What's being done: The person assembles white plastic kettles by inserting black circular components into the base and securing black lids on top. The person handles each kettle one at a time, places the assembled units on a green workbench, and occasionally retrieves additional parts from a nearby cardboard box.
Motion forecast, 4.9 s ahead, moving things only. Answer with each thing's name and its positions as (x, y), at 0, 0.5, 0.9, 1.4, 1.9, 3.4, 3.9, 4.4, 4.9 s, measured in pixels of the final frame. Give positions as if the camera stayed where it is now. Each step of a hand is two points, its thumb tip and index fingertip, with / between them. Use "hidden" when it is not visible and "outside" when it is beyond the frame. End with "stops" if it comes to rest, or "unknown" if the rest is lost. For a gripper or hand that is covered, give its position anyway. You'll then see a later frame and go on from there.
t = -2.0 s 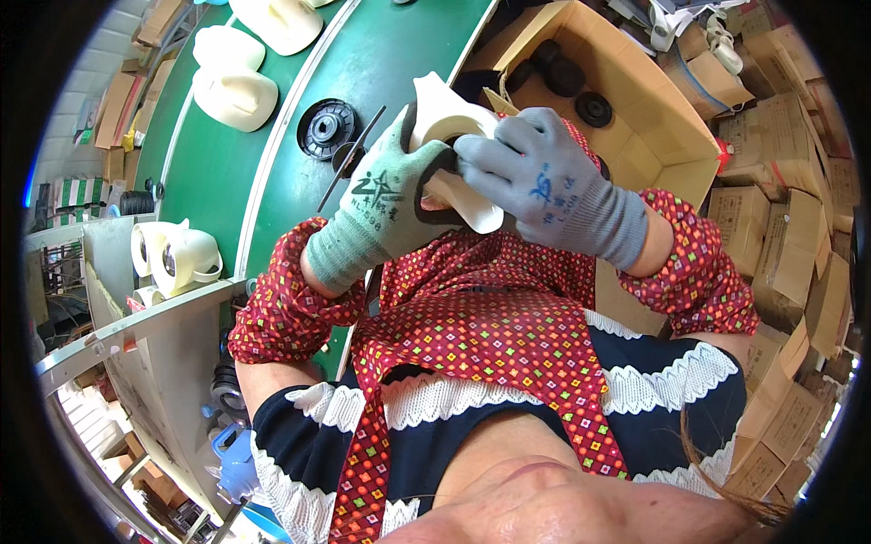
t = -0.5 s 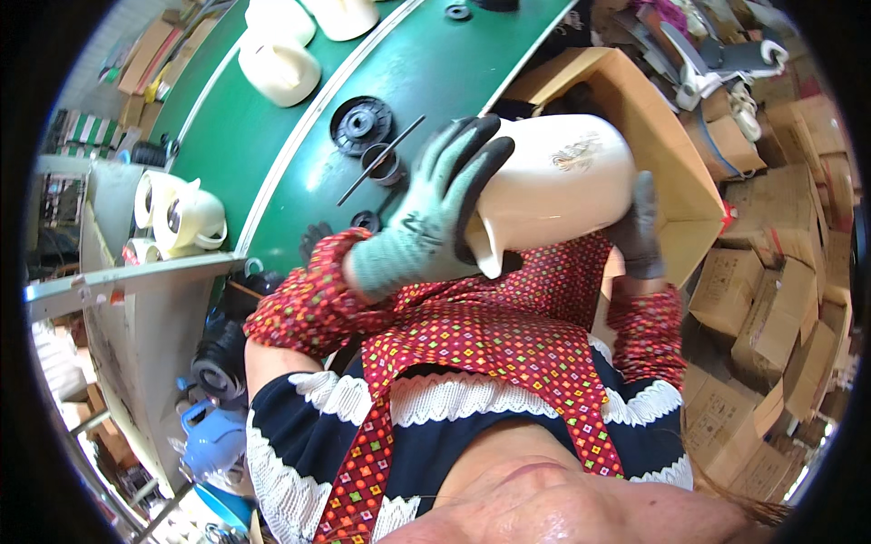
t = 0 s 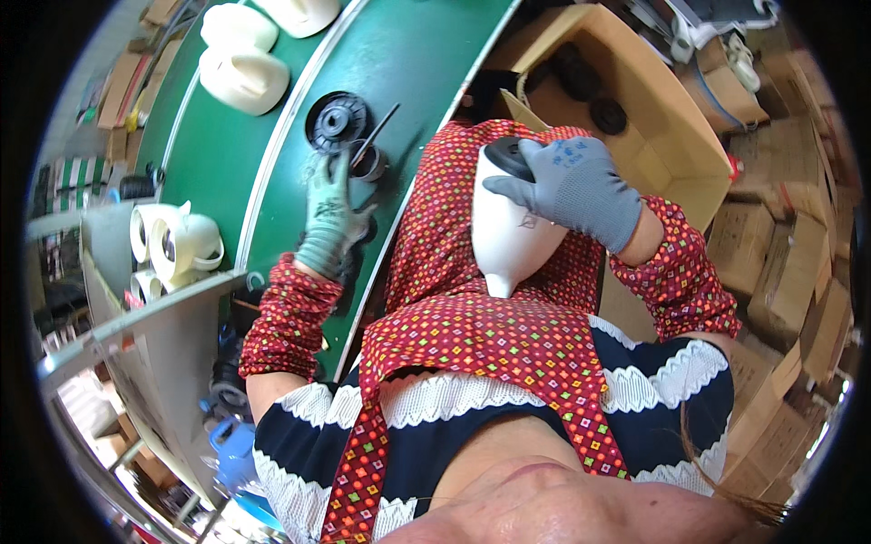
white plastic kettle: (517, 218) (540, 248) (540, 248) (540, 248) (540, 248) (540, 248) (497, 276) (498, 190) (241, 142)
metal T-handle socket wrench: (365, 159) (414, 154) (578, 192) (541, 193) (545, 177) (589, 259) (390, 119) (354, 160) (354, 160)
left hand: (361, 197)/(342, 144) (361, 186)/(365, 140) (534, 167)/(538, 118) (488, 174)/(493, 132) (485, 140)/(506, 108) (482, 225)/(487, 196) (342, 138)/(361, 157) (420, 215)/(389, 157) (257, 179)/(267, 173)
right hand: (495, 186)/(531, 158) (524, 135)/(510, 94) (517, 154)/(505, 140) (520, 173)/(519, 149) (521, 197)/(524, 156) (527, 176)/(528, 164) (539, 254)/(529, 189) (565, 123)/(561, 123) (435, 157)/(433, 129)

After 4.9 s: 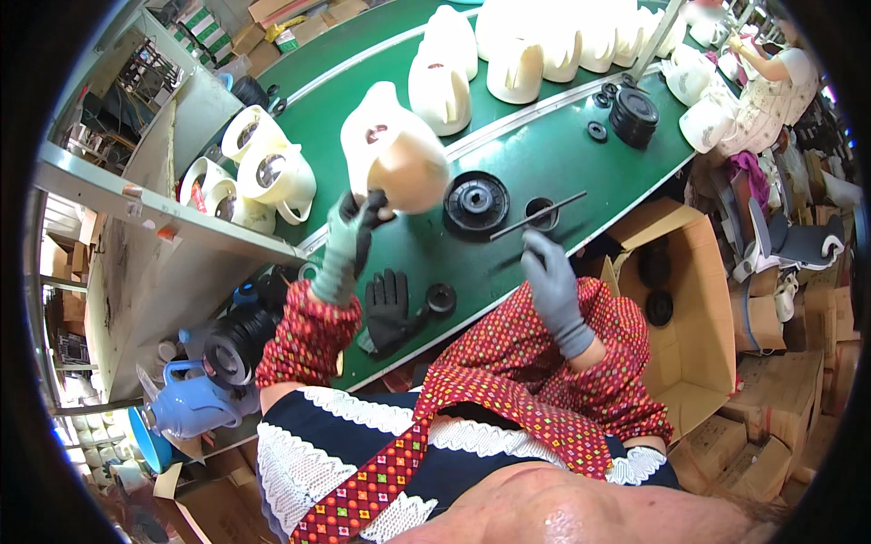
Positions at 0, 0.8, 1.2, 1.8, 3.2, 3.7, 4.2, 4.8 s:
white plastic kettle: (395, 152) (381, 85) stops
white plastic kettle: (276, 180) (250, 185) (281, 184) (558, 297) (377, 245) (511, 276) (528, 320) (578, 337)
black round kettle base: (476, 203) (476, 203) (476, 203) (476, 203) (520, 272) (611, 324) (605, 328) hidden
left hand: (375, 190)/(380, 194) (307, 185)/(264, 159) (294, 202)/(275, 194) (430, 252)/(424, 194) (415, 252)/(421, 237) (480, 286)/(489, 269) (427, 299)/(435, 282) (504, 289)/(518, 273)
right hand: (525, 261)/(530, 240) (513, 323)/(512, 309) (506, 295)/(513, 265) (610, 294)/(573, 271) (544, 258)/(544, 242) (634, 299)/(597, 275) (605, 341)/(607, 278) (606, 291)/(563, 284)

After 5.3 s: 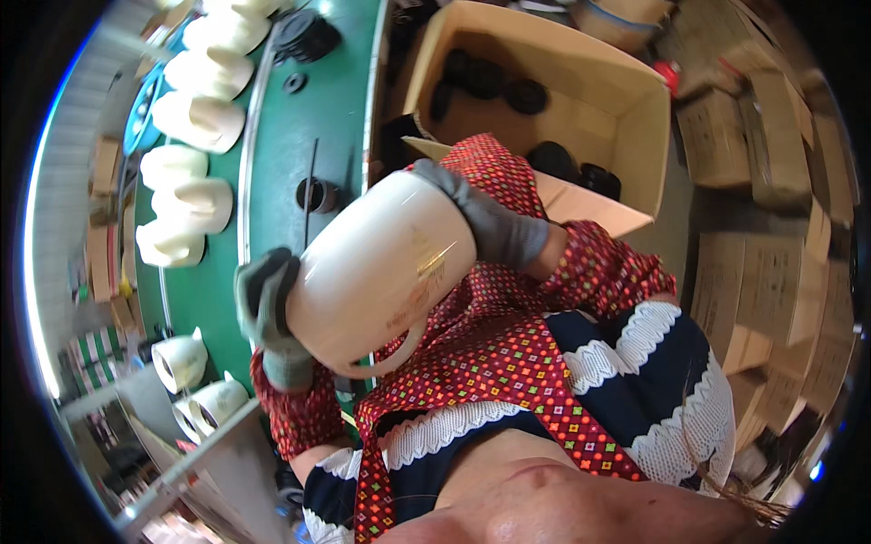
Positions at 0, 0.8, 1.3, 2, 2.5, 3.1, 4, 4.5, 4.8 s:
white plastic kettle: (381, 269) (357, 263) (357, 246) (337, 249) (360, 229) (406, 220) (435, 306) stops
metal T-handle socket wrench: (316, 196) (316, 196) (316, 196) (316, 196) (316, 196) (316, 196) (347, 226) (370, 241) (385, 251)
black round kettle base: hidden (419, 221) hidden hidden hidden hidden (426, 261) stops
left hand: (306, 282)/(289, 261) (303, 271)/(324, 251) (301, 264)/(308, 246) (344, 308)/(329, 238) (382, 275)/(371, 222) (480, 307)/(513, 296) (336, 253)/(333, 230) (446, 235)/(433, 184) (455, 256)/(434, 195)
right hand: (415, 203)/(385, 175) (469, 266)/(407, 159) (416, 195)/(389, 159) (410, 299)/(352, 237) (407, 266)/(368, 228) (391, 132)/(376, 163) (403, 207)/(372, 176) (403, 228)/(400, 221) (412, 229)/(399, 224)

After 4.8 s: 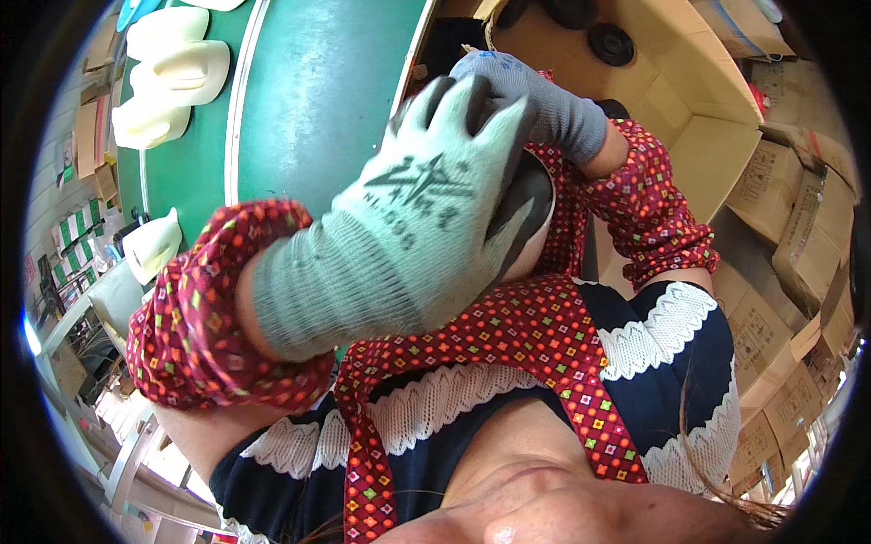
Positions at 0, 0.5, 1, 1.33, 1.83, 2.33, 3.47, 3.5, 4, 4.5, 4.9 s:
white plastic kettle: (524, 238) (524, 238) (524, 238) (471, 199) (445, 95) (186, 154) hidden hidden hidden hidden hidden
metal T-handle socket wrench: (426, 150) (458, 184) (453, 157) (398, 90) (435, 115) stops
black round kettle base: (492, 192) (492, 192) (492, 192) (456, 153) hidden hidden hidden hidden hidden hidden hidden
stack of black round bases: (645, 157) (645, 157) (645, 157) (645, 157) hidden hidden (620, 156) (623, 161) (623, 147) (637, 124) (576, 97)
left hand: (526, 192)/(521, 104) (415, 169)/(422, 89) (426, 132)/(447, 89) (365, 117)/(349, 114) (382, 191)/(336, 130) (199, 194)/(205, 182) (570, 28)/(568, 12) (597, 52)/(593, 32) (620, 161)/(640, 125) (646, 138)/(635, 98) (566, 114)/(558, 99)
right hand: (449, 119)/(435, 109) (438, 138)/(447, 127) (468, 164)/(470, 127) (497, 199)/(482, 115) outside/(521, 4) (452, 63)/(430, 59) (648, 150)/(653, 160) (651, 148)/(652, 161) (663, 141)/(657, 166) (676, 102)/(666, 113) (606, 75)/(604, 62)

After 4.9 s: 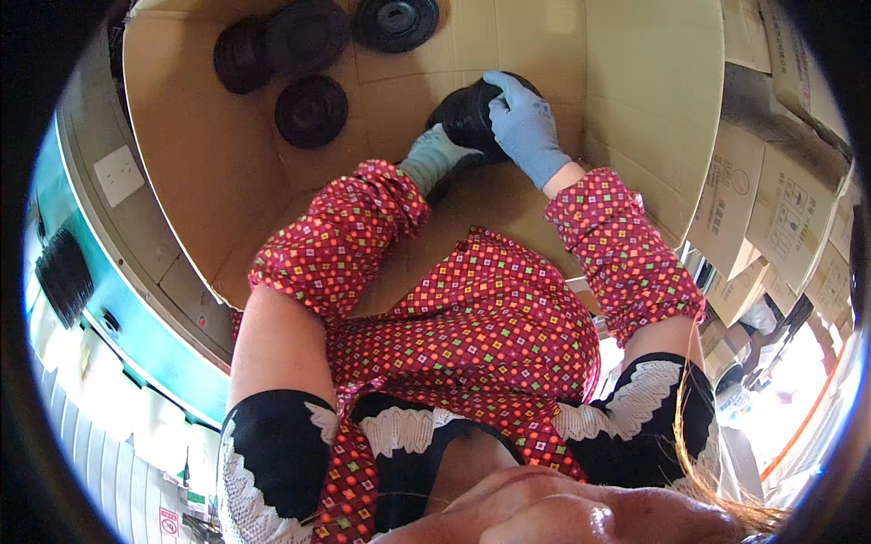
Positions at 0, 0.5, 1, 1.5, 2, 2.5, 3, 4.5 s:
white plastic kettle: hidden hidden hidden (180, 300) (180, 300) (180, 300) (191, 288) (162, 334)
white plastic kettle: (223, 420) (223, 420) (223, 420) (223, 420) (223, 420) (223, 420) (223, 420) (405, 332)
stack of black round bases: (479, 117) (474, 121) (473, 117) (194, 309) (298, 201) (250, 227) stops
black round kettle base: hidden hidden hidden hidden (264, 208) (237, 217) (246, 233) (246, 233)
left hand: (475, 153)/(461, 129) (422, 91)/(417, 115) (432, 83)/(449, 92) (302, 224)/(249, 121) (308, 212)/(290, 170) (287, 216)/(271, 169) (252, 249)/(216, 242) (340, 385)/(284, 378)
right hand: (494, 100)/(486, 77) (487, 115)/(496, 91) (528, 94)/(503, 81) (425, 59)/(369, 34) (373, 138)/(377, 109) (335, 107)/(352, 103) (446, 129)/(441, 131) (440, 319)/(393, 278)

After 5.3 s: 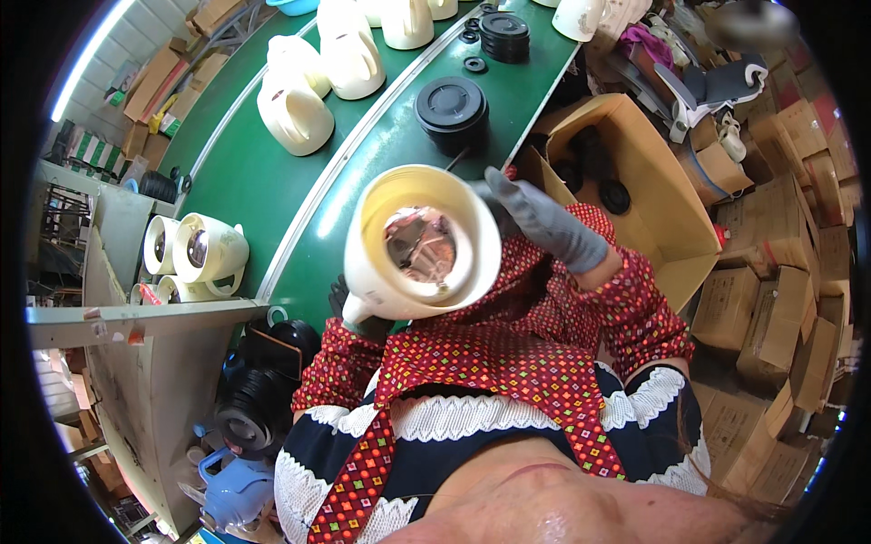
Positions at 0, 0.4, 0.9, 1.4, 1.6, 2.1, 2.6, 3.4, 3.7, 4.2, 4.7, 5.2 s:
white plastic kettle: (422, 245) (388, 273) (429, 267) (453, 232) (444, 225) (455, 212) (489, 217) (496, 213) (476, 204) (488, 223) (489, 206) (552, 271)
metal T-handle socket wrench: (429, 258) (429, 258) hidden hidden hidden hidden hidden hidden hidden hidden hidden (412, 175)
black round kettle base: (450, 103) (455, 114) (471, 197) (564, 236) (574, 246) (588, 243) hidden hidden hidden hidden hidden hidden
left hand: (401, 259)/(406, 232) (378, 273)/(382, 251) (403, 266)/(410, 237) (399, 205)/(391, 165) (427, 207)/(406, 143) (424, 175)/(407, 113) (472, 194)/(498, 154) (463, 193)/(474, 164) (460, 177)/(468, 135) (454, 268)/(498, 222) (483, 262)/(493, 207) (418, 203)/(398, 146)
right hand: (487, 180)/(454, 192) (433, 145)/(440, 95) (471, 252)/(481, 157) (569, 220)/(547, 183) (601, 214)/(544, 206) (607, 201)/(563, 167) (582, 206)/(542, 183) (601, 250)/(605, 188) (532, 238)/(569, 175) (515, 273)/(512, 232) (547, 245)/(583, 173) (557, 221)/(571, 214)

